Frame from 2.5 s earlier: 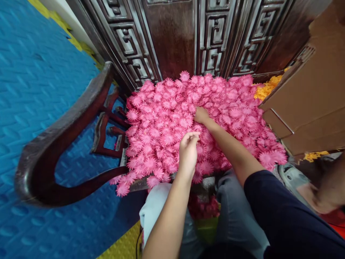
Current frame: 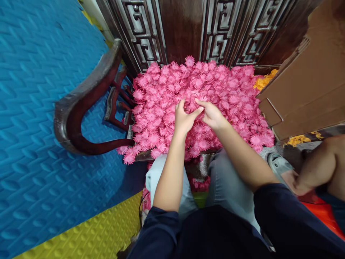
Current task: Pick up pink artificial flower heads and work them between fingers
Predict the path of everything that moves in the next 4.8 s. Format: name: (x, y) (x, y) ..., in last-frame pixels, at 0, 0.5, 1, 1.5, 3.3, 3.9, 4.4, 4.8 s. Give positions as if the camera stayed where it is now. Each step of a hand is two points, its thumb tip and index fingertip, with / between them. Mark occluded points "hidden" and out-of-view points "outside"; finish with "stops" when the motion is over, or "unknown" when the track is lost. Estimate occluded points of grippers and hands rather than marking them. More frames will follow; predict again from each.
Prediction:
pink artificial flower head: (190, 105) (182, 100) (171, 103) (183, 106) (190, 105) (190, 104) (193, 101) (190, 101)
left hand: (199, 107)/(189, 100) (183, 104)/(178, 98) (173, 103)/(160, 97) (179, 104)/(181, 101) (187, 105)/(192, 104) (188, 105)/(191, 103) (196, 109)/(193, 102) (193, 102)/(189, 99)
right hand: (195, 101)/(194, 100) (198, 97)/(196, 98) (183, 103)/(184, 109) (219, 107)/(223, 103) (204, 117)/(205, 107) (209, 99)/(210, 96) (199, 100)/(196, 105) (198, 101)/(191, 104)

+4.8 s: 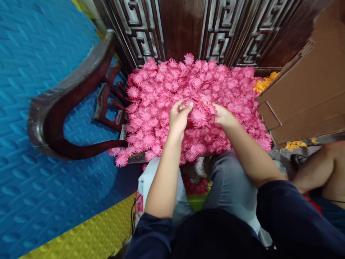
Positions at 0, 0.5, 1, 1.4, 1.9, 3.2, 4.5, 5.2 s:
pink artificial flower head: (188, 102) (180, 100) (182, 98) (188, 107) (198, 103) (195, 100) stops
bunch of pink artificial flower heads: (202, 114) (208, 106) hidden hidden hidden hidden hidden hidden
left hand: (191, 104)/(187, 100) (180, 102)/(180, 100) (180, 102)/(178, 102) (187, 109)/(188, 108) (195, 112)/(196, 105) (199, 106)/(200, 105) (201, 104)/(199, 109) (194, 107)/(196, 107)
right hand: (196, 102)/(190, 106) (206, 93)/(198, 97) (207, 96)/(209, 96) (196, 104)/(195, 104) (203, 101)/(203, 104) (200, 103)/(195, 101) (199, 103)/(192, 99) (199, 104)/(194, 105)

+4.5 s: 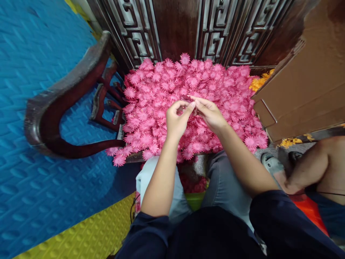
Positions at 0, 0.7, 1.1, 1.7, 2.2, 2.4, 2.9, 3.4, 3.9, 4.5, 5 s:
left hand: (195, 103)/(193, 108) (189, 106)/(190, 105) (187, 105)/(188, 109) (192, 104)/(192, 106) (194, 109)/(194, 112) (193, 107)/(193, 111) (194, 103)/(192, 105) (190, 101)/(188, 108) (195, 105)/(194, 106) stops
right hand: (194, 102)/(187, 98) (193, 102)/(189, 103) (189, 105)/(190, 108) (199, 97)/(199, 109) (200, 97)/(200, 108) (197, 98)/(196, 109) (199, 98)/(194, 107) (192, 103)/(192, 108) (197, 100)/(196, 104) (195, 102)/(196, 104) (194, 103)/(194, 107)

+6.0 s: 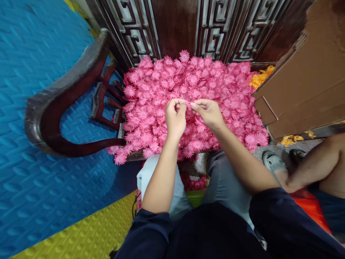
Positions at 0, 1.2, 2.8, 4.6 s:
pink artificial flower head: (187, 104) (198, 99) (192, 106) (197, 106)
left hand: (184, 102)/(186, 104) (195, 103)/(194, 106) (193, 102)/(192, 102) (194, 107)/(194, 109)
right hand: (188, 104)/(191, 108) (202, 93)/(201, 98) unknown

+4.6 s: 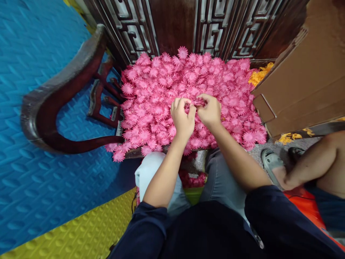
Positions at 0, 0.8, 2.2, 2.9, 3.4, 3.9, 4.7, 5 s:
pink artificial flower head: (194, 104) (196, 106) (180, 104) (181, 106) (186, 107) (110, 102) (189, 101) (190, 97)
left hand: (191, 104)/(191, 106) (195, 106)/(194, 110) (178, 101)/(176, 101) (173, 98)/(172, 102) (179, 101)/(179, 105) (116, 98)/(122, 89) (190, 106)/(191, 103) (191, 104)/(189, 100)
right hand: (197, 105)/(192, 101) (201, 106)/(200, 109) (185, 103)/(190, 111) (189, 101)/(190, 110) (196, 100)/(194, 107) (210, 99)/(211, 103) (192, 104)/(192, 104) (192, 102)/(193, 101)

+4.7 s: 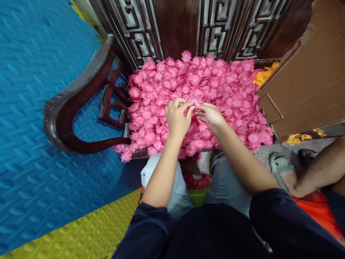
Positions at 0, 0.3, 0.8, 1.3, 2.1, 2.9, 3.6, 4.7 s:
left hand: (193, 108)/(194, 105) (194, 106)/(193, 102) (189, 103)/(192, 105) (196, 105)/(194, 107) (187, 105)/(191, 106) (192, 104)/(193, 102) (185, 102)/(187, 104) (188, 98)/(184, 98)
right hand: (196, 106)/(195, 106) (196, 103)/(197, 102) (196, 98)/(197, 100) (195, 99)/(196, 100) (195, 98)/(197, 100) (193, 99)/(198, 101) (188, 104)/(192, 109) (196, 103)/(194, 104)

